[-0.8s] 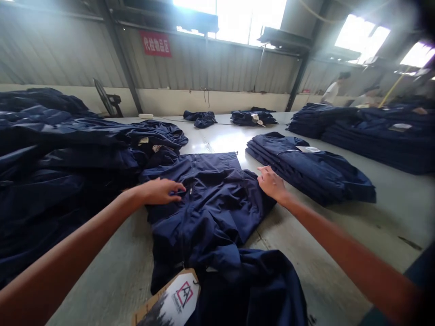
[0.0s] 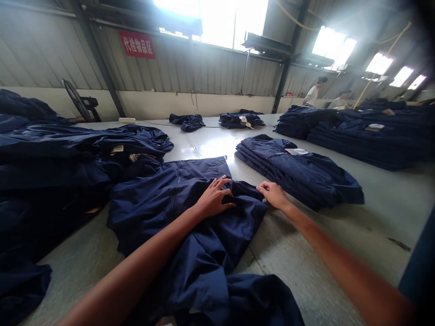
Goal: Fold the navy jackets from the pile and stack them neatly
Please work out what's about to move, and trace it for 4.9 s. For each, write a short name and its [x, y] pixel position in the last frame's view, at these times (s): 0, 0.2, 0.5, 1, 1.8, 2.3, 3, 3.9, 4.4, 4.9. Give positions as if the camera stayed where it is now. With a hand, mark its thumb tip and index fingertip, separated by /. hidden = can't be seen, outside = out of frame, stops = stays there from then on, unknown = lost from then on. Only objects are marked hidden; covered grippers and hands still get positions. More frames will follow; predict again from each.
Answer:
navy zip jacket with hang tag: [190, 226] [191, 232] [193, 232] [192, 236] [193, 245] [194, 243] [200, 244] [208, 234] [214, 240] [218, 235]
left hand: [236, 205]/[233, 197] [233, 195]/[229, 195] [224, 196]/[232, 192] [231, 197]/[230, 177] [235, 201]/[235, 188] [237, 204]/[238, 198] [235, 209]/[238, 196] [141, 236]/[145, 231] [149, 249]/[162, 237] [157, 246]/[149, 223]
right hand: [257, 187]/[259, 192] [260, 178]/[261, 183] [250, 190]/[246, 178] [261, 185]/[254, 182] [246, 199]/[241, 189] [268, 178]/[262, 168] [243, 197]/[238, 186] unknown

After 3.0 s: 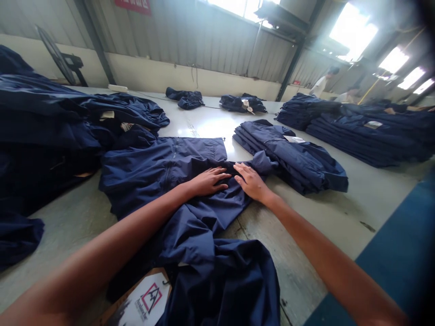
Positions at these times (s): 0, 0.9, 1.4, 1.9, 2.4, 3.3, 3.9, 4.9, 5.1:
navy zip jacket with hang tag: [190, 216] [199, 205] [205, 211] [208, 207] [207, 210] [207, 211] [204, 204] stops
left hand: [227, 187]/[231, 176] [132, 202]/[137, 198] [140, 214]/[154, 205] [149, 213]/[141, 191] [119, 201]/[127, 197] [141, 205]/[137, 194] [123, 195]/[129, 197] [131, 200]/[127, 184] [127, 198]/[130, 188]

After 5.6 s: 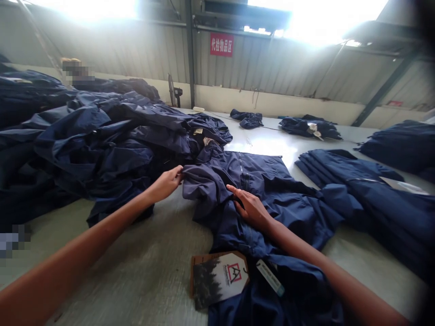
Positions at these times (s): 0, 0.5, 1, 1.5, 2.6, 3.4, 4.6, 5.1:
navy zip jacket with hang tag: [265, 226] [265, 233] [263, 229] [264, 230] [251, 227] [246, 225] [241, 220] [245, 226]
left hand: [185, 173]/[186, 176] [215, 192]/[218, 193] [203, 191]/[203, 184] [217, 202]/[222, 186] [122, 160]/[135, 138] [184, 200]/[194, 173] [221, 169]/[218, 164] [229, 191]/[236, 184]
right hand: [235, 202]/[226, 186] [240, 205]/[224, 195] [237, 203]/[222, 194] [240, 205]/[224, 198] [234, 204]/[223, 190] [283, 199]/[282, 188] [275, 172]/[273, 168] [264, 195]/[260, 183]

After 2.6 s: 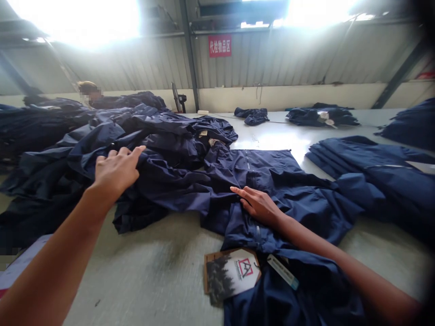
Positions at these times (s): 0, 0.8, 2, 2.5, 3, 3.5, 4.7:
navy zip jacket with hang tag: [262, 222] [258, 221] [253, 217] [256, 222] [255, 224] [253, 214] [253, 206]
left hand: [137, 168]/[146, 146] [195, 200]/[202, 174] [228, 168]/[225, 163] [237, 188]/[243, 181] [235, 197]/[241, 187] [239, 198]/[240, 184] [310, 209]/[320, 202]
right hand: [243, 200]/[231, 188] [294, 193]/[292, 181] [284, 166]/[282, 162] [273, 190]/[268, 178] [274, 202]/[270, 188] [330, 183]/[328, 174] [385, 186]/[375, 189]

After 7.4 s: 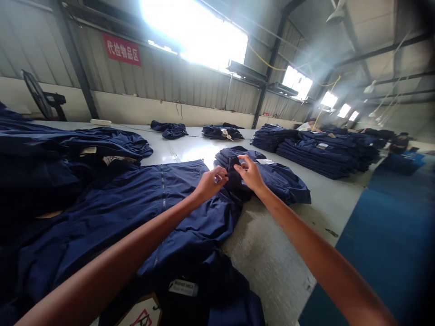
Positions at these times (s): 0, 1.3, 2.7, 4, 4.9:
navy zip jacket with hang tag: [163, 231] [165, 236] [168, 241] [178, 237] [152, 250]
left hand: [226, 178]/[225, 169] [246, 200]/[243, 188] [158, 199]/[167, 183] [177, 216]/[178, 202] [17, 285]/[40, 259]
right hand: [235, 165]/[235, 159] [260, 112]/[260, 114] [239, 179]/[236, 174] [200, 210]/[194, 201] [130, 230]/[115, 213]

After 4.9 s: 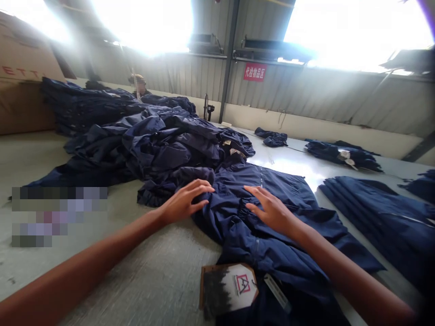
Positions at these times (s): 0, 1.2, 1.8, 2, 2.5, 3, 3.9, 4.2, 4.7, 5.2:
navy zip jacket with hang tag: [262, 231] [257, 233] [264, 229] [262, 228] [266, 230] [262, 232] [261, 229] [258, 226] [259, 231] [268, 241]
left hand: [206, 198]/[214, 192] [203, 206]/[205, 187] [203, 206]/[205, 183] [204, 209]/[199, 179] [197, 212]/[215, 198] [229, 192]/[234, 180] [226, 202]/[230, 194] [228, 199]/[231, 189] [229, 200]/[232, 189] [222, 257]/[233, 265]
right hand: [249, 204]/[242, 187] [231, 174]/[230, 168] [271, 161]/[273, 158] [297, 143]/[295, 136] [342, 181]/[344, 169] [314, 217]/[307, 203] [227, 205]/[233, 191] [274, 209]/[280, 200] [301, 216]/[295, 206] outside/[327, 315]

